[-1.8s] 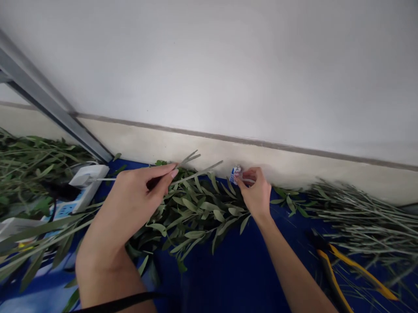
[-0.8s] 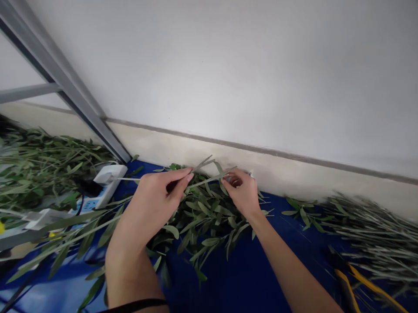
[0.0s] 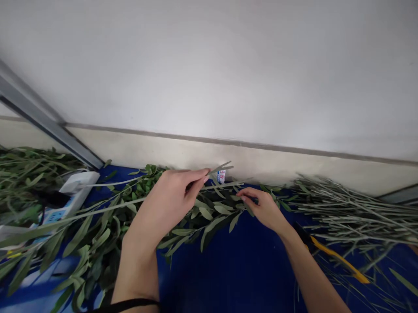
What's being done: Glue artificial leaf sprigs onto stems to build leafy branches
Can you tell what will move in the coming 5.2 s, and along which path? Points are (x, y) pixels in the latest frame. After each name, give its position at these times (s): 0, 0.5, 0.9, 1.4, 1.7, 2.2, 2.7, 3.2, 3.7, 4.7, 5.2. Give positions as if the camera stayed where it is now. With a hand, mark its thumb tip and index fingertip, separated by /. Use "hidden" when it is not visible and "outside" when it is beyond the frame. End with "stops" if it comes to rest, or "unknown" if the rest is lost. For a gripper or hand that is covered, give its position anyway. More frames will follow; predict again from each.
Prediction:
long branching artificial stem: (210, 173) (241, 170) (245, 168) (245, 169) (245, 169) (246, 170) (246, 170) (246, 172) (243, 190) stops
small green leaf sprig: (239, 197) (284, 193) (288, 189) (287, 187) (286, 187) (285, 187) (284, 186) (285, 187) (289, 193) (285, 191) (284, 192)
left hand: (208, 179)/(213, 172) (233, 178)/(242, 166) (236, 177)/(245, 166) (236, 178)/(244, 167) (236, 177)/(244, 167) (236, 178)/(245, 166) (235, 179)/(245, 166) (235, 181)/(246, 170) (236, 184)/(247, 176) stops
right hand: (243, 196)/(237, 198) (284, 193)/(288, 189) (289, 188)/(294, 184) (287, 186)/(302, 184) (286, 186)/(302, 183) (283, 186)/(299, 183) (282, 186)/(295, 183) (283, 188)/(303, 181) (286, 195)/(305, 182) (279, 195)/(299, 185) (280, 193)/(298, 180)

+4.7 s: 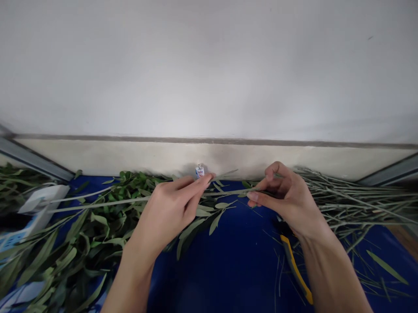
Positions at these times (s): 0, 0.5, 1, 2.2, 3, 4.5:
right hand: (245, 197)/(268, 183) (247, 194)/(267, 179) (247, 195)/(247, 191) (243, 195)/(243, 197) (242, 195)/(241, 197) (239, 196)/(238, 198)

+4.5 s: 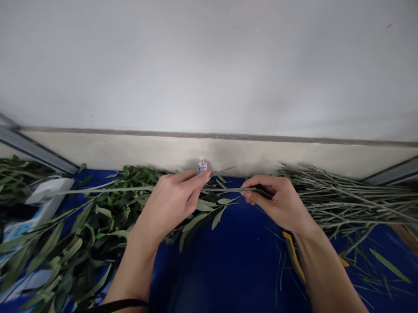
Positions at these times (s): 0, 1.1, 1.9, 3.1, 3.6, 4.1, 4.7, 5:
long branching artificial stem: (208, 190) (208, 189) (208, 175) (189, 178) (155, 167) (145, 163) (202, 167) (209, 171)
blue and white glue tube: (202, 166) (202, 166) (202, 166) (202, 166) (198, 172) (213, 166) (267, 181) (274, 177)
small green leaf sprig: (257, 190) (259, 188) (258, 178) hidden (220, 121) (209, 109) (280, 152) (288, 153)
left hand: (199, 182)/(213, 174) (201, 182)/(214, 173) (196, 177)/(208, 163) (180, 186)/(190, 170) (153, 176)/(155, 167) (145, 173)/(151, 158) (199, 174)/(199, 171) (205, 175)/(204, 172)
right hand: (242, 191)/(241, 193) (242, 189)/(244, 193) (252, 182)/(252, 182) unknown

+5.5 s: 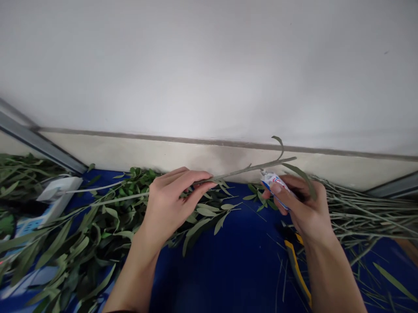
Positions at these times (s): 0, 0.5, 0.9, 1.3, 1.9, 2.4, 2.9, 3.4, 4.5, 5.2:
long branching artificial stem: (216, 178) (215, 179) (216, 180) (216, 180) (217, 178) (212, 175) (207, 174) (212, 176) (125, 157) (95, 164)
blue and white glue tube: (276, 189) (274, 188) (275, 188) (275, 187) (277, 186) (277, 187) (274, 185) (270, 185) (225, 174) (200, 178)
small green leaf sprig: (294, 168) (293, 170) (294, 171) (295, 170) (297, 171) (295, 167) (291, 164) (292, 170) (190, 111) (147, 99)
left hand: (213, 183)/(213, 181) (214, 186)/(212, 183) (213, 185)/(211, 184) (213, 185)/(211, 183) (213, 184)/(212, 182) (207, 180)/(208, 179) (205, 179)/(204, 178) (208, 181)/(208, 178) (125, 163)/(126, 162) (91, 171)/(101, 171)
right hand: (270, 183)/(267, 198) (270, 183)/(268, 200) (270, 185)/(267, 198) (271, 185)/(268, 197) (272, 183)/(268, 197) (271, 184)/(268, 196) (269, 187)/(263, 186) (264, 186)/(260, 191) (222, 179)/(224, 176) (202, 179)/(204, 182)

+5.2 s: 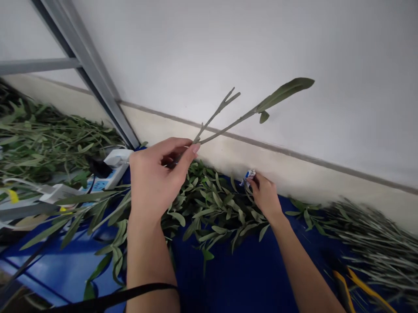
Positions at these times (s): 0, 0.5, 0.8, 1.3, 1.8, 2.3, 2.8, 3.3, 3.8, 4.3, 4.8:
long branching artificial stem: (197, 143) (209, 147) (207, 149) (179, 158) (182, 158) (185, 159) (217, 150) (280, 173) (285, 176) (286, 183) (285, 181)
small green leaf sprig: (282, 93) (293, 113) (288, 116) (253, 134) (256, 135) (260, 137) (342, 119) (390, 177) (369, 172) (368, 170) (363, 168)
small green leaf sprig: hidden hidden hidden hidden hidden (195, 182) (245, 164) (332, 192) (331, 202) (323, 201) (338, 207)
left hand: (196, 148)/(196, 150) (209, 154)/(206, 154) (208, 154)/(205, 154) (179, 165)/(179, 164) unknown
right hand: (249, 179)/(247, 182) (249, 180)/(250, 180) (262, 186)/(267, 190) (221, 185)/(225, 192) (193, 192)/(187, 195) (191, 182)/(186, 185) (238, 165)/(237, 160) (326, 202)/(323, 198) (343, 205)/(340, 199) (333, 206)/(331, 201) (340, 203)/(343, 206)

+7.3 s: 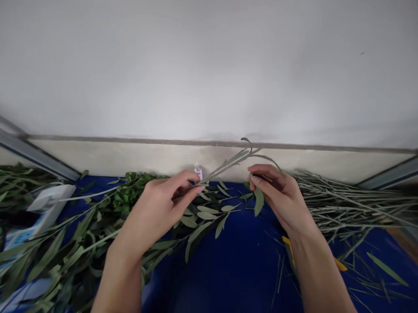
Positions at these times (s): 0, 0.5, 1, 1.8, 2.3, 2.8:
long branching artificial stem: (205, 181) (209, 183) (210, 186) (225, 183) (230, 187) (230, 187)
small green leaf sprig: (263, 156) (267, 156) (276, 154) (277, 153) (284, 153) (282, 155)
small green leaf sprig: (258, 197) (263, 190) (258, 185) (257, 180) (267, 175) (267, 175)
left hand: (201, 188)/(200, 185) (205, 191)/(202, 188) (208, 194)/(206, 191) (228, 189)/(229, 180) (233, 196)/(234, 182) (233, 197)/(236, 180)
right hand: (252, 177)/(250, 173) (255, 176)/(257, 170) (257, 171)/(257, 169) (255, 174)/(257, 171) (267, 173)/(278, 173) (267, 175)/(277, 175)

